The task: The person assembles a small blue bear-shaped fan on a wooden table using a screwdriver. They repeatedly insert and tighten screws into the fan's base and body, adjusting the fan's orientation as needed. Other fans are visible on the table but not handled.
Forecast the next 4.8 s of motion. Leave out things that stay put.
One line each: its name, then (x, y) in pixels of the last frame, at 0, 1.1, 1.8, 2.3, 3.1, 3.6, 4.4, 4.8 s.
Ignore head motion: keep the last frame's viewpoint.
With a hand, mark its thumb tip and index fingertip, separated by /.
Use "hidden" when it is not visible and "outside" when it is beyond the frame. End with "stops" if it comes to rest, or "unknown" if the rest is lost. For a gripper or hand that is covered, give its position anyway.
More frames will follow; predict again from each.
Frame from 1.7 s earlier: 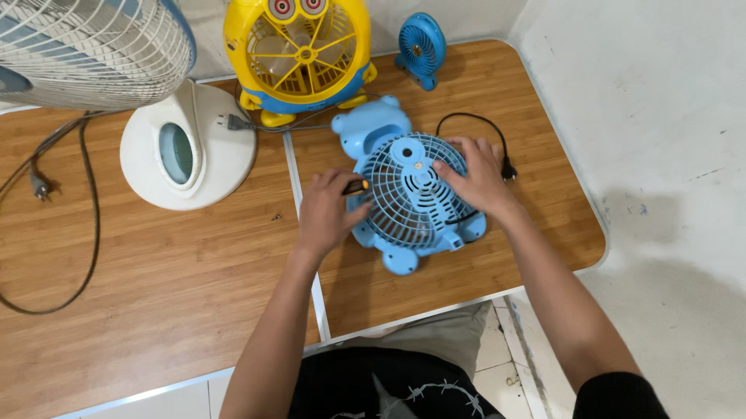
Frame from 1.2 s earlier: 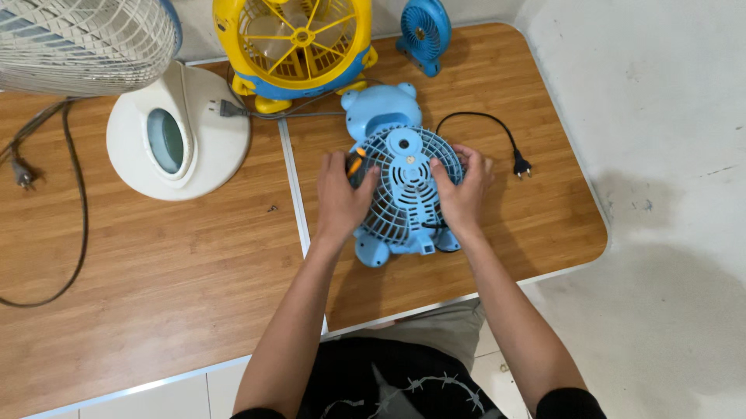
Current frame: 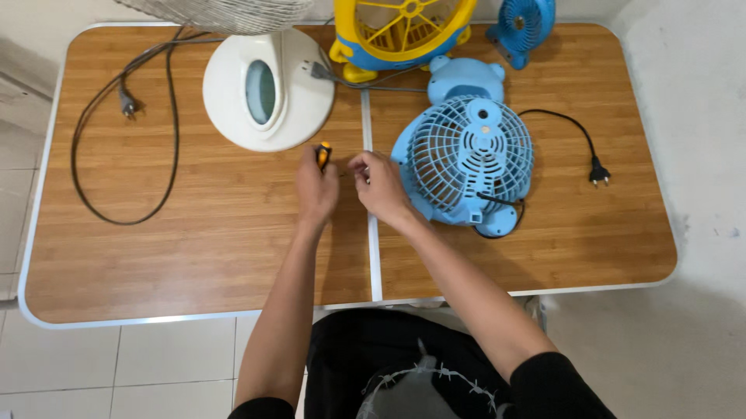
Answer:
black and orange screwdriver: (323, 156) (329, 173) (397, 184) (407, 185) (398, 192) (393, 176) (409, 175) (412, 182)
left hand: (329, 162)/(322, 148) (331, 182)/(326, 168) (407, 188)/(404, 175) (413, 192)/(415, 176) (408, 203)/(401, 197) (410, 199)/(401, 192) (417, 190)/(413, 174) (415, 194)/(418, 174)
right hand: (358, 172)/(352, 165) (375, 169)/(369, 168) (416, 187)/(417, 169) (428, 181)/(426, 168) (436, 171)/(434, 170) (438, 158)/(436, 156) (417, 169)/(409, 161) (417, 176)/(407, 170)

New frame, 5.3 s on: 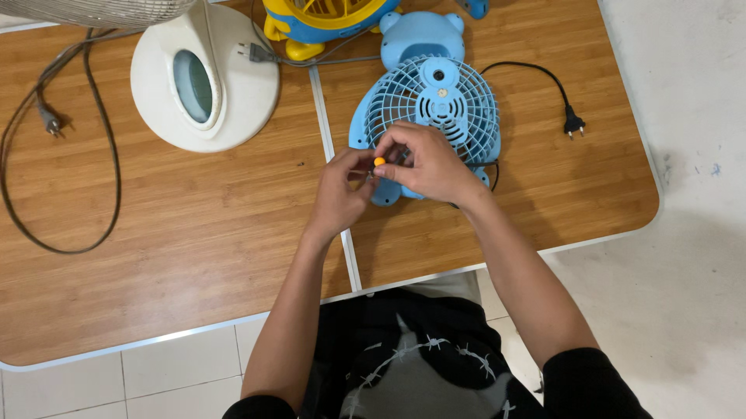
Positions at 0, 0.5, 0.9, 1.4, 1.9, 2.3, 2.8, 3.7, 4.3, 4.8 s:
left hand: (378, 180)/(380, 156) (383, 174)/(370, 159) (374, 185)/(382, 165) (384, 180)/(374, 164) (382, 183)/(377, 164) (381, 180)/(371, 156) (380, 182)/(374, 168) (380, 182)/(379, 171) (382, 181)/(367, 173) (382, 186)/(378, 167)
right hand: (376, 173)/(379, 160) (372, 177)/(378, 159) (374, 176)/(366, 163) (372, 182)/(383, 165) (380, 180)/(365, 171) (370, 181)/(388, 167) (375, 173)/(363, 167) (373, 179)/(365, 171) (371, 182)/(385, 173) (374, 182)/(378, 173)

